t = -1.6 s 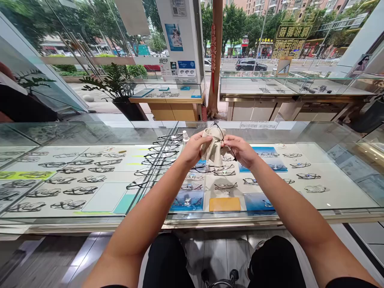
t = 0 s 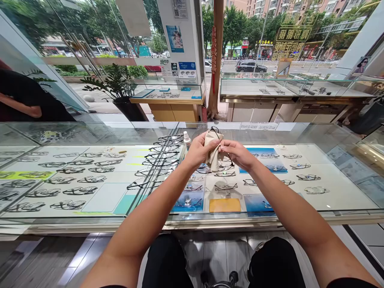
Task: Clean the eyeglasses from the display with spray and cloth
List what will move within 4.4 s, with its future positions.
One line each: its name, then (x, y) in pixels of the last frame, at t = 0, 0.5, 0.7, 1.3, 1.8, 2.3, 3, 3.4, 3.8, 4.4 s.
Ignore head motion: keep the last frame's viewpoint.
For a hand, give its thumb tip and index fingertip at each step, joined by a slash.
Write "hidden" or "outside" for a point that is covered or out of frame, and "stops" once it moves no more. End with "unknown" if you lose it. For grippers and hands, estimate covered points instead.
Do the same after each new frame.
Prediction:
black-framed eyeglasses: (220, 144) (219, 144) (226, 136) (234, 129) (222, 135) (224, 140) (222, 132) (217, 128) stops
beige cleaning cloth: (212, 149) (211, 150) (211, 144) (189, 131) hidden hidden (194, 137) stops
left hand: (222, 140)/(217, 139) (210, 129)/(212, 140) (203, 124)/(207, 131) (203, 124)/(197, 135) (224, 151)/(210, 122) (226, 152)/(218, 127) (217, 140)/(201, 121) (212, 133)/(194, 120) stops
right hand: (219, 147)/(221, 151) (219, 147)/(221, 152) (226, 137)/(228, 142) (236, 129)/(237, 135) (233, 140)/(235, 146) (231, 144)/(233, 150) (244, 130)/(238, 127) (229, 136)/(238, 121) (228, 135)/(237, 122) (231, 134)/(238, 122)

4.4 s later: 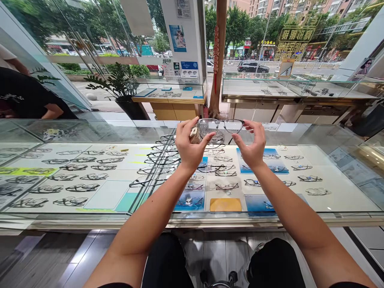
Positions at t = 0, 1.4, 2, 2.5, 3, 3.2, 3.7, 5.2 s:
right hand: (233, 133)/(240, 121) (232, 135)/(241, 122) (232, 135)/(243, 119) (232, 134)/(240, 122) (234, 134)/(243, 121) (233, 134)/(243, 121) (232, 134)/(241, 120) (246, 127)/(239, 117)

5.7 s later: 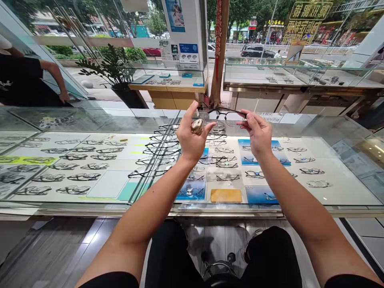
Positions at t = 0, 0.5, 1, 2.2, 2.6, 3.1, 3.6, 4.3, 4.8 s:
black-framed eyeglasses: (221, 113) (220, 114) (220, 113) (228, 126) (242, 118) (240, 119) (225, 121) (221, 131) (219, 151)
beige cleaning cloth: (197, 126) (198, 125) (200, 126) (207, 133) (218, 166) (229, 185) stops
left hand: (216, 127)/(198, 103) (216, 126)/(199, 103) (219, 127)/(201, 104) (223, 130)/(213, 108) (229, 158)/(242, 155) (238, 187)/(250, 179) (231, 130)/(229, 132) (217, 132)/(218, 134) (211, 146)/(211, 148)
right hand: (247, 113)/(240, 111) (246, 113)/(239, 113) (246, 113)/(240, 114) (233, 125)/(233, 129) (242, 117)/(242, 121) (240, 118)/(239, 122) (230, 127)/(229, 131) (243, 117)/(256, 135) (241, 115)/(251, 134)

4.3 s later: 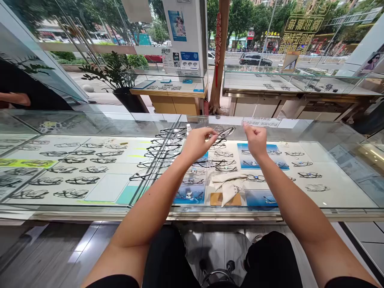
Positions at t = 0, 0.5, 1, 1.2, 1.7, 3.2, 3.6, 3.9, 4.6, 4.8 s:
black-framed eyeglasses: (221, 135) (219, 154) stops
thin metal-framed eyeglasses: hidden hidden hidden hidden (213, 145) (223, 132) (224, 126) (224, 124) (223, 134) (225, 135)
left hand: (217, 136)/(217, 138) (211, 150)/(211, 151) (209, 153)/(210, 154) (210, 151)/(211, 152) (210, 144)/(210, 145) (222, 130)/(219, 133) (214, 127)/(212, 130) (212, 127)/(209, 130) (224, 135)/(220, 138) (226, 137)/(222, 140)
right hand: (242, 122)/(255, 139) (240, 120)/(250, 138) (239, 121)/(249, 138) (238, 122)/(249, 139) (236, 123)/(248, 139) (226, 134)/(230, 138) (238, 127)/(239, 130) (242, 124)/(241, 127) (230, 129)/(238, 125) (228, 130)/(238, 122)

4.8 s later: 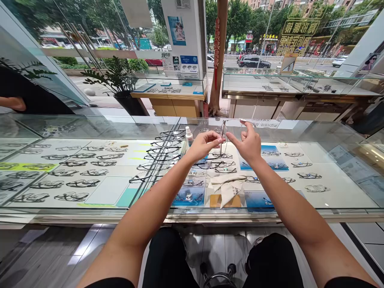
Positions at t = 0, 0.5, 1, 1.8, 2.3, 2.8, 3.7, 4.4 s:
thin metal-framed eyeglasses: (223, 137) (222, 136) (214, 132) (222, 134) (228, 135) (229, 134) (227, 140) (225, 142)
small white spray bottle: (190, 136) (190, 136) (190, 136) (190, 136) (190, 136) (189, 127) (202, 137) (212, 140)
left hand: (224, 139)/(221, 142) (225, 139)/(220, 142) (214, 128)/(211, 132) (223, 138)/(220, 140) (193, 131)/(182, 116) (196, 130)/(193, 124) (204, 117)/(209, 137) (217, 130)/(216, 145)
right hand: (226, 132)/(237, 124) (234, 135)/(238, 124) (239, 138)/(241, 134) (217, 144)/(215, 141) (225, 138)/(222, 137) (227, 135)/(224, 135) (222, 138)/(219, 145) (225, 135)/(221, 141)

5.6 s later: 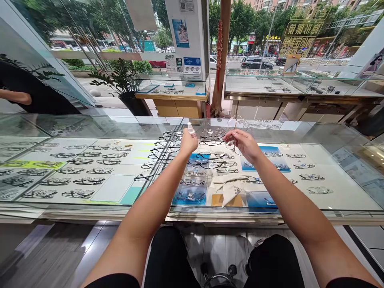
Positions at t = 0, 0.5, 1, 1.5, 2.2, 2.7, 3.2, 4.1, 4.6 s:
beige cleaning cloth: (230, 188) (230, 188) (230, 188) (230, 188) (231, 176) (227, 161) (220, 147) (227, 149) (231, 153)
thin metal-framed eyeglasses: (232, 139) (232, 139) (233, 139) (243, 125) (243, 125) (244, 125) (242, 128) (236, 130) (234, 136)
left hand: (198, 139)/(194, 132) (199, 141)/(193, 132) (198, 141)/(190, 129) (224, 141)/(222, 142) (238, 160)/(242, 162) (236, 144)/(231, 150) (221, 128)/(215, 133) (227, 132)/(225, 142) (236, 143)/(231, 144)
right hand: (230, 132)/(227, 137) (231, 132)/(227, 137) (231, 131)/(228, 137) (240, 125)/(235, 129) (240, 124)/(236, 128) (240, 124)/(236, 128) (242, 124)/(237, 129) (234, 130)/(230, 135) (231, 132)/(225, 135)

